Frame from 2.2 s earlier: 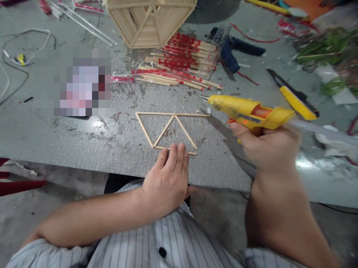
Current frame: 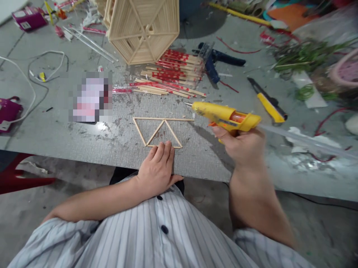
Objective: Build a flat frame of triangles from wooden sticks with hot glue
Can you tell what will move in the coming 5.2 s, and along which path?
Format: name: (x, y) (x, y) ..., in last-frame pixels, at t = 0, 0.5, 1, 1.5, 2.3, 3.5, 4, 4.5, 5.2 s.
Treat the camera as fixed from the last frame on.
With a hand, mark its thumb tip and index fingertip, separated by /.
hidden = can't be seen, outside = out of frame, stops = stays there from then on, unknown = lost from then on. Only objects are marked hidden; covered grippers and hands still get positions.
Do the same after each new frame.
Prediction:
yellow hot glue gun: (227, 118) (220, 119) (217, 122) (210, 133) (178, 135) (176, 136) (176, 136) (177, 135) (214, 123)
right hand: (210, 127)/(213, 123) (206, 129)/(208, 128) (205, 130)/(206, 127) (200, 144)/(201, 141) (176, 147)/(173, 143) (175, 146)/(174, 146) (175, 146)/(176, 146) (174, 145)/(174, 144) (204, 134)/(202, 133)

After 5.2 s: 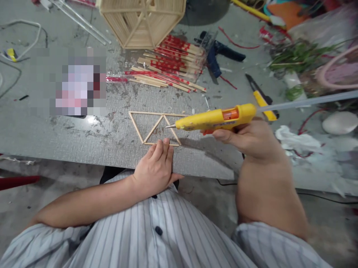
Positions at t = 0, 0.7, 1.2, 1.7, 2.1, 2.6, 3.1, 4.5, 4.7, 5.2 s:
yellow hot glue gun: (218, 120) (225, 130) (225, 135) (231, 123) (220, 117) (208, 106) (201, 105) (201, 108) stops
left hand: (184, 177)/(170, 147) (181, 171)/(170, 144) (180, 169)/(170, 144) (183, 169)/(170, 144) (179, 169)/(171, 145) (190, 163)/(176, 132) (188, 156)/(175, 132) (185, 155)/(174, 133) (186, 153)/(175, 132) (186, 151)/(175, 133)
right hand: (208, 132)/(204, 130) (217, 141)/(215, 141) (220, 144)/(215, 144) (230, 129)/(215, 132) (217, 124)/(206, 128) (204, 115)/(204, 119) (197, 112)/(192, 116) (196, 116)/(190, 117) stops

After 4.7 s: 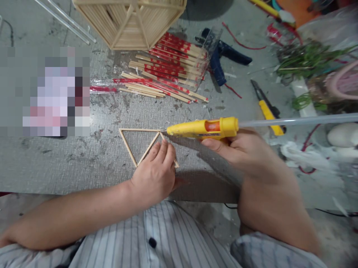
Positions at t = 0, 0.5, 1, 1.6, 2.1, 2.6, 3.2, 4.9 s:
yellow hot glue gun: (204, 129) (203, 129) (202, 128) (203, 128) (201, 129) (203, 129) (201, 129) (229, 172)
left hand: (185, 176)/(173, 150) (185, 175)/(173, 152) (183, 175)/(173, 151) (180, 176)/(173, 153) (180, 177)/(173, 151) (182, 176)/(172, 151) (183, 174)/(173, 150) (172, 162)/(173, 151)
right hand: (199, 140)/(190, 136) (198, 140)/(190, 136) (197, 140)/(189, 136) (200, 141)/(189, 135) (196, 141)/(187, 137) (198, 140)/(189, 136) (195, 140)/(187, 137) (230, 187)/(221, 186)

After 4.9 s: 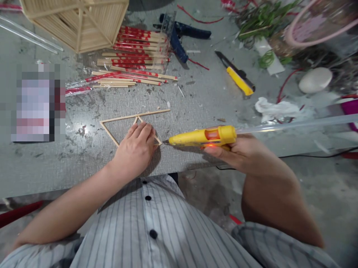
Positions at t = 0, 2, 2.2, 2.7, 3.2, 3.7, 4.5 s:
yellow hot glue gun: (204, 138) (199, 138) (199, 138) (198, 141) (198, 143) stops
right hand: (203, 148)/(203, 153) (201, 150)/(199, 147) (202, 151)/(198, 144) (200, 150)/(193, 144) (199, 152)/(194, 145) (200, 152)/(195, 146) (200, 154)/(194, 149)

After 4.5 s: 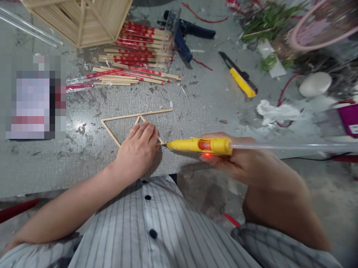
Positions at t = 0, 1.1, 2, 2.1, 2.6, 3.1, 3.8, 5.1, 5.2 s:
yellow hot glue gun: (200, 146) (228, 104) (217, 85) (217, 85) (214, 85) (214, 93) (210, 94) (214, 85) (214, 84)
short wooden stick: hidden hidden hidden hidden hidden hidden hidden (151, 90) (162, 99)
left hand: (156, 142)/(157, 131) (146, 141)/(151, 128) (97, 101)/(100, 101) (99, 100)/(104, 100) (93, 104)/(98, 102) (94, 106)/(100, 106) (95, 104)/(100, 106) (91, 103)/(96, 104) (91, 102)/(96, 104)
right hand: (204, 155)/(198, 150) (220, 111)/(213, 117) (226, 87)/(208, 95) (220, 84)/(208, 95) (210, 84)/(206, 95) (210, 89)/(210, 100) (209, 90)/(221, 96) (166, 93)/(165, 98) (176, 107)/(172, 108)

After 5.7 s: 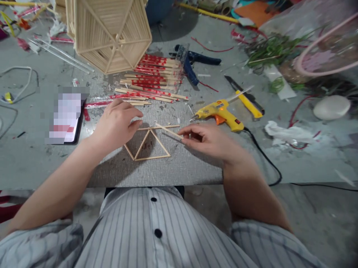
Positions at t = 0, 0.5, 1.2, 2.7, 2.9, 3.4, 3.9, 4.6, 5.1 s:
short wooden stick: (169, 132) (169, 136) (178, 141) stops
left hand: (139, 121)/(140, 121) (142, 122)/(141, 127) (142, 124)/(142, 125) (137, 118)/(137, 118) (137, 118)/(137, 118) (137, 118)/(137, 119) (137, 119)/(137, 119) (134, 115)/(134, 115) (124, 110)/(125, 109)
right hand: (181, 140)/(176, 138) (184, 139)/(178, 139) (179, 157)/(173, 150) (176, 147)/(172, 146) stops

